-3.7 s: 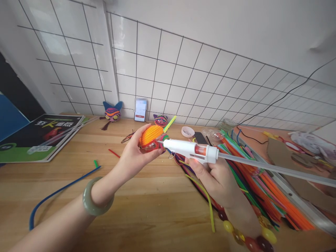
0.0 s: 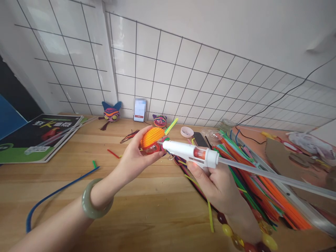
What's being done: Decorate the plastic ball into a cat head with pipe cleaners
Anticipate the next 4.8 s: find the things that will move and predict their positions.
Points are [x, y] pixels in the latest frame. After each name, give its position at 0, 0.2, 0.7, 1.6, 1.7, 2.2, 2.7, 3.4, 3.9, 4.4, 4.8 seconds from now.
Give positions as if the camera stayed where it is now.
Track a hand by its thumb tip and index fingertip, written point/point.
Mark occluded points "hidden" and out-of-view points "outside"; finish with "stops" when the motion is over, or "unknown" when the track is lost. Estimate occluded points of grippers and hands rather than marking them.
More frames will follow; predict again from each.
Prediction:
pipe cleaner cat head ball: [153, 140] [153, 140] [153, 140] [154, 140] [154, 141] [154, 141] [154, 141] [147, 136] [127, 122] [135, 124] [149, 137]
white hot glue gun: [191, 153] [192, 151] [192, 152] [192, 153] [191, 151] [192, 152] [191, 152] [198, 143] [150, 187] [155, 187] [155, 187]
pink pipe cleaner: hidden hidden hidden hidden hidden hidden hidden hidden [146, 151] [154, 147] [164, 143]
left hand: [165, 152]/[154, 128] [165, 151]/[154, 128] [166, 152]/[154, 128] [166, 151]/[154, 128] [166, 152]/[155, 129] [165, 152]/[155, 128] [165, 152]/[155, 129] [157, 143]/[146, 124] [136, 121]/[129, 112] [140, 126]/[128, 114] [156, 147]/[150, 123]
right hand: [188, 163]/[183, 154] [189, 163]/[183, 155] [189, 162]/[183, 153] [189, 163]/[184, 154] [188, 162]/[183, 154] [189, 162]/[185, 157] [189, 162]/[185, 158] [201, 147]/[196, 157] [153, 185]/[163, 192] [144, 157]/[146, 159] [172, 140]/[168, 142]

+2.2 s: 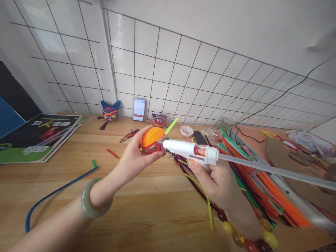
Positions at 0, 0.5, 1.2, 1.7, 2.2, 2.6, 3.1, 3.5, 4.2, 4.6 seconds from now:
pipe cleaner cat head ball: [153, 140] [153, 140] [147, 135] [126, 121] [134, 123] [149, 136] [156, 144] stops
white hot glue gun: [191, 150] [191, 150] [197, 142] [150, 186] [155, 186] stops
pink pipe cleaner: hidden hidden hidden [145, 151] [153, 146] [163, 142] [165, 142] [166, 144] [164, 146] [163, 147]
left hand: [165, 151]/[154, 127] [165, 151]/[154, 128] [156, 142]/[146, 123] [135, 120]/[128, 111] [139, 125]/[127, 113] [156, 146]/[149, 122] [162, 156]/[159, 132] [162, 157]/[159, 133] [157, 145]/[158, 135] [160, 147]/[158, 136]
right hand: [188, 160]/[184, 156] [189, 161]/[184, 157] [201, 146]/[195, 156] [153, 184]/[163, 191] [144, 157]/[146, 158] [172, 139]/[168, 141] [171, 142]/[169, 145] [172, 144]/[170, 147] [170, 146]/[167, 150] [170, 147]/[166, 153]

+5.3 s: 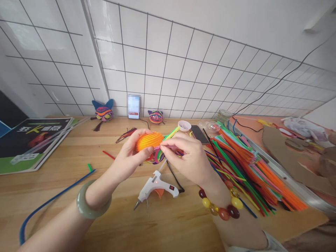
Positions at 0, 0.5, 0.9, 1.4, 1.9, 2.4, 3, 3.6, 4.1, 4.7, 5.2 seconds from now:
pink pipe cleaner: [159, 147] [162, 142] [161, 140] [163, 137] [162, 136] [160, 134] [155, 131] [152, 135] [157, 138] stops
left hand: [155, 146]/[153, 135] [150, 143]/[149, 132] [147, 141]/[148, 133] [142, 139]/[148, 132] [139, 135]/[151, 133] [137, 136]/[151, 135] [131, 137]/[139, 127] [136, 146]/[138, 123] [136, 153]/[143, 125] [134, 148]/[149, 123] [145, 147]/[154, 128]
right hand: [165, 146]/[161, 150] [171, 141]/[168, 143] [171, 141]/[167, 143] [173, 140]/[168, 143] [174, 142]/[164, 143] [172, 142]/[161, 143] [172, 147]/[157, 136] [151, 166]/[159, 132] [156, 162]/[163, 132] [158, 156]/[163, 129] [158, 155]/[161, 130]

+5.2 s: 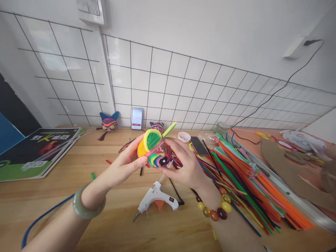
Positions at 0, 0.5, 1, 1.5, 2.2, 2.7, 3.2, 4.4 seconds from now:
pipe cleaner cat head ball: [155, 150] [149, 152] [151, 154] [152, 156] [151, 160] [135, 144] [133, 141] [149, 152]
white hot glue gun: [155, 195] [155, 195] [155, 195] [155, 195] [155, 195] [154, 195] [158, 184] [205, 139]
pink pipe cleaner: [158, 147] [159, 146] [160, 146] [163, 152] [177, 152] [114, 107] [133, 108] [180, 145]
left hand: [148, 156]/[156, 139] [148, 149]/[148, 132] [149, 146]/[149, 134] [151, 150]/[153, 138] [148, 149]/[156, 152] [126, 137]/[137, 134] [125, 133]/[135, 130] [144, 147]/[143, 128]
right hand: [159, 164]/[162, 141] [155, 163]/[153, 145] [162, 157]/[160, 143] [168, 156]/[160, 153] [176, 160]/[164, 139] [162, 203]/[174, 194] [169, 188]/[175, 185] [199, 151]/[200, 167]

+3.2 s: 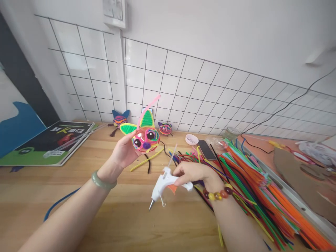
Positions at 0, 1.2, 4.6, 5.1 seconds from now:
pipe cleaner cat head ball: [145, 139] [161, 150] [161, 147] [161, 147]
white hot glue gun: [166, 182] [221, 141] hidden hidden
pink pipe cleaner: [148, 107] [191, 146] [200, 168] [200, 168]
left hand: [137, 131]/[147, 128] [157, 145]/[155, 127] [154, 150]/[156, 127] [153, 150]/[155, 127]
right hand: [176, 188]/[182, 185] [212, 153]/[212, 168] unknown

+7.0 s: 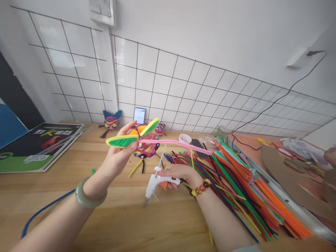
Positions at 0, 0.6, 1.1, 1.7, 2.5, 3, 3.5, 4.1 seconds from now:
pipe cleaner cat head ball: [143, 142] [153, 150] [156, 154] [157, 157] stops
white hot glue gun: [158, 181] [159, 188] stops
pink pipe cleaner: [175, 143] [185, 156] [191, 162] [188, 152] [191, 153] [189, 150] [186, 151] [184, 152]
left hand: [138, 141]/[137, 122] [151, 150]/[150, 131] [153, 155]/[152, 134] [152, 156]/[153, 136] [154, 158]/[156, 138] [153, 157]/[156, 138] [150, 152]/[157, 137] [163, 166]/[160, 137]
right hand: [156, 174]/[166, 187] [164, 162]/[167, 155] [170, 158]/[167, 159] [168, 154]/[170, 155] [167, 154]/[169, 157] [165, 155]/[166, 156] [164, 153]/[164, 154] [163, 154]/[163, 155]

